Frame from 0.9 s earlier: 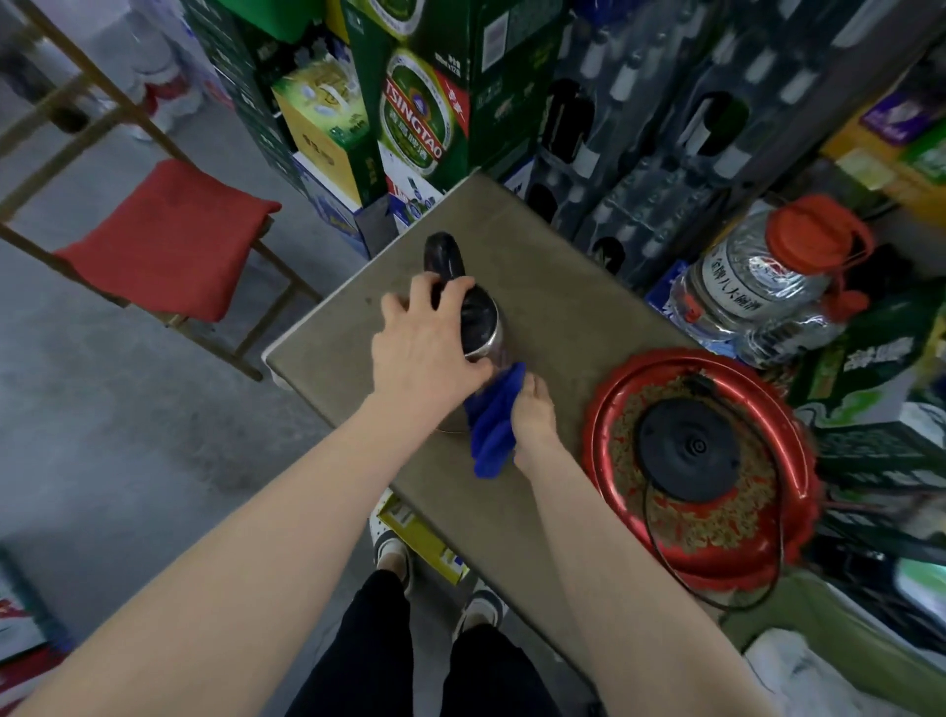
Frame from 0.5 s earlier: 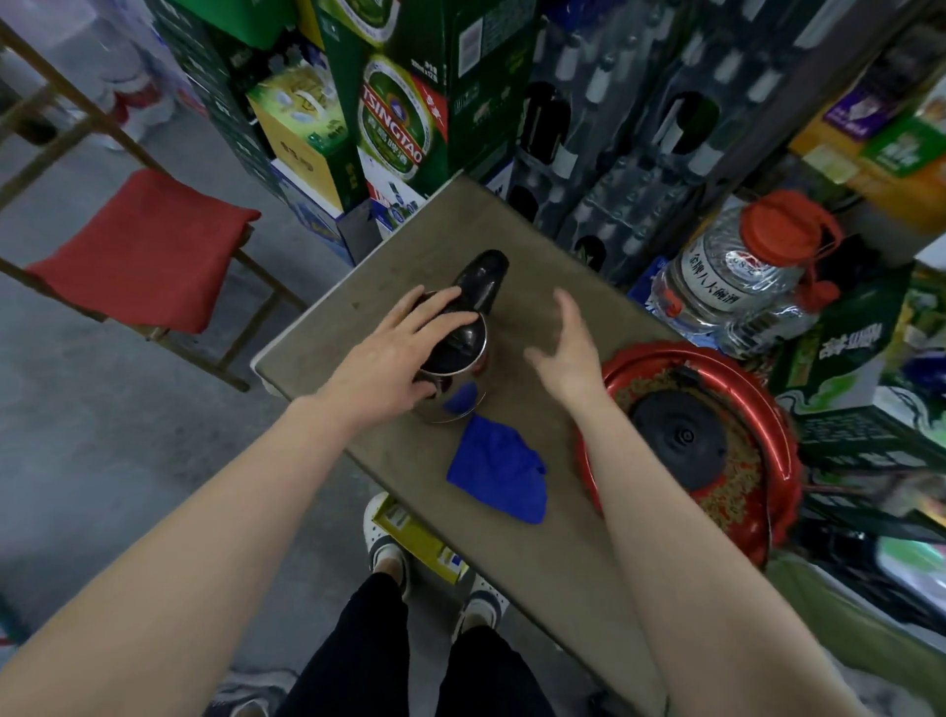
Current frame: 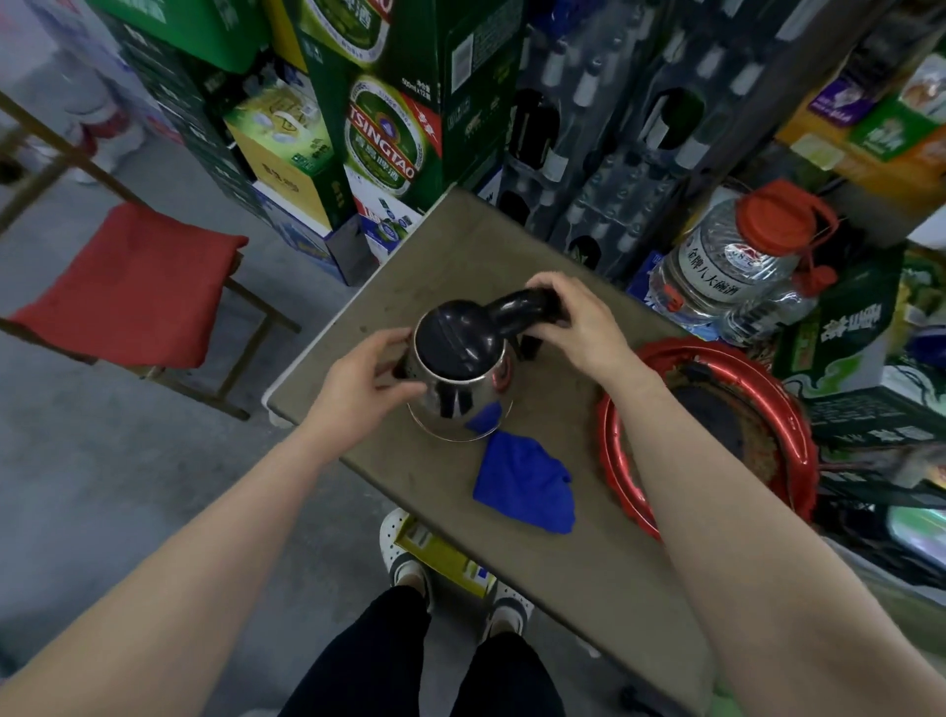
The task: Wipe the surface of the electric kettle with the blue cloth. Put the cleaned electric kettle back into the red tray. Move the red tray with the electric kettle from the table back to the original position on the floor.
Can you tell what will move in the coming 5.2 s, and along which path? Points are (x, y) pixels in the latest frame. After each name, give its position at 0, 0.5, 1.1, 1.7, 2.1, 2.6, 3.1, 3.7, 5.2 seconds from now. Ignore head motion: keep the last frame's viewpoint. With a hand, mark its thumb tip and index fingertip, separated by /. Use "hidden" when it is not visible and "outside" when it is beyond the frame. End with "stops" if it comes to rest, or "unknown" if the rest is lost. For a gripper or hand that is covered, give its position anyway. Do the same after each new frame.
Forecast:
steel electric kettle with black lid and handle: (463, 367) (699, 340) (800, 409) (796, 433) (785, 426) (785, 429) (775, 431) (761, 422) (640, 369)
round red tray: (712, 441) (712, 441) (712, 441) (712, 441) (712, 441) (712, 441) (712, 441) (712, 441) (618, 445)
left hand: (429, 388)/(414, 333) (660, 358)/(646, 271) (760, 413)/(760, 337) (761, 445)/(757, 361) (743, 445)/(753, 353) (731, 460)/(744, 363) (717, 446)/(764, 354) (701, 430)/(748, 349) (518, 400)/(522, 348)
right hand: (528, 332)/(529, 299) (798, 372)/(835, 346) (887, 446)/(928, 434) (876, 491)/(907, 475) (862, 489)/(885, 473) (851, 501)/(878, 487) (812, 516)/(848, 527) (786, 529)/(829, 506) (732, 462)/(761, 438)

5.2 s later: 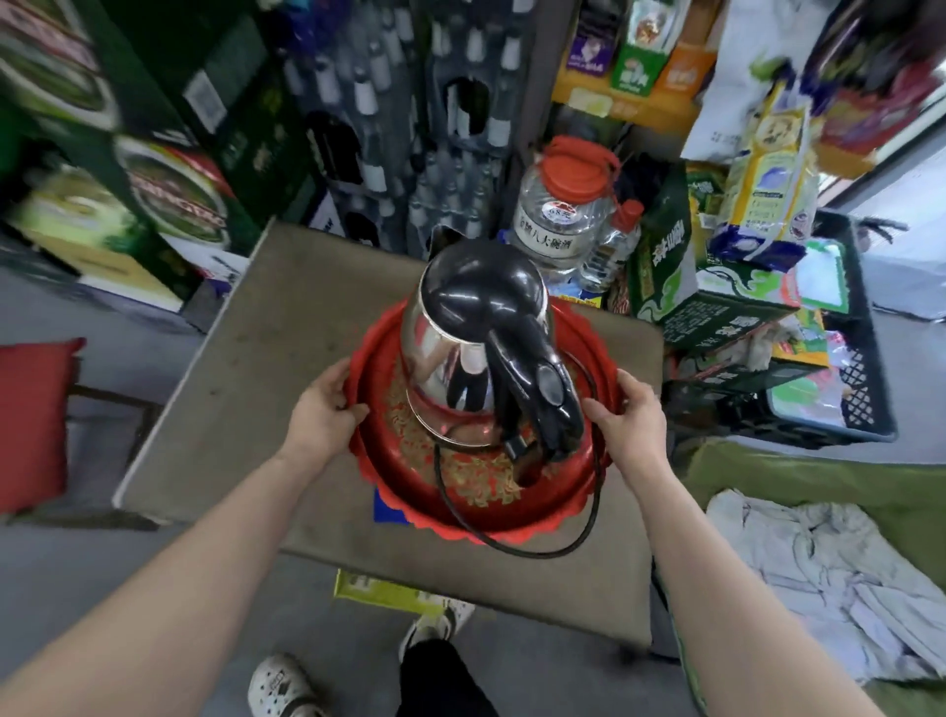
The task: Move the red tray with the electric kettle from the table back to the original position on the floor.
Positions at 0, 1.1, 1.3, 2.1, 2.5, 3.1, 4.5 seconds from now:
steel electric kettle with black lid and handle: (473, 343) outside outside outside outside outside outside
round red tray: (480, 421) outside outside outside outside outside outside
left hand: (362, 413)/(355, 360) outside outside outside outside outside outside
right hand: (584, 400)/(604, 369) outside outside outside outside outside outside

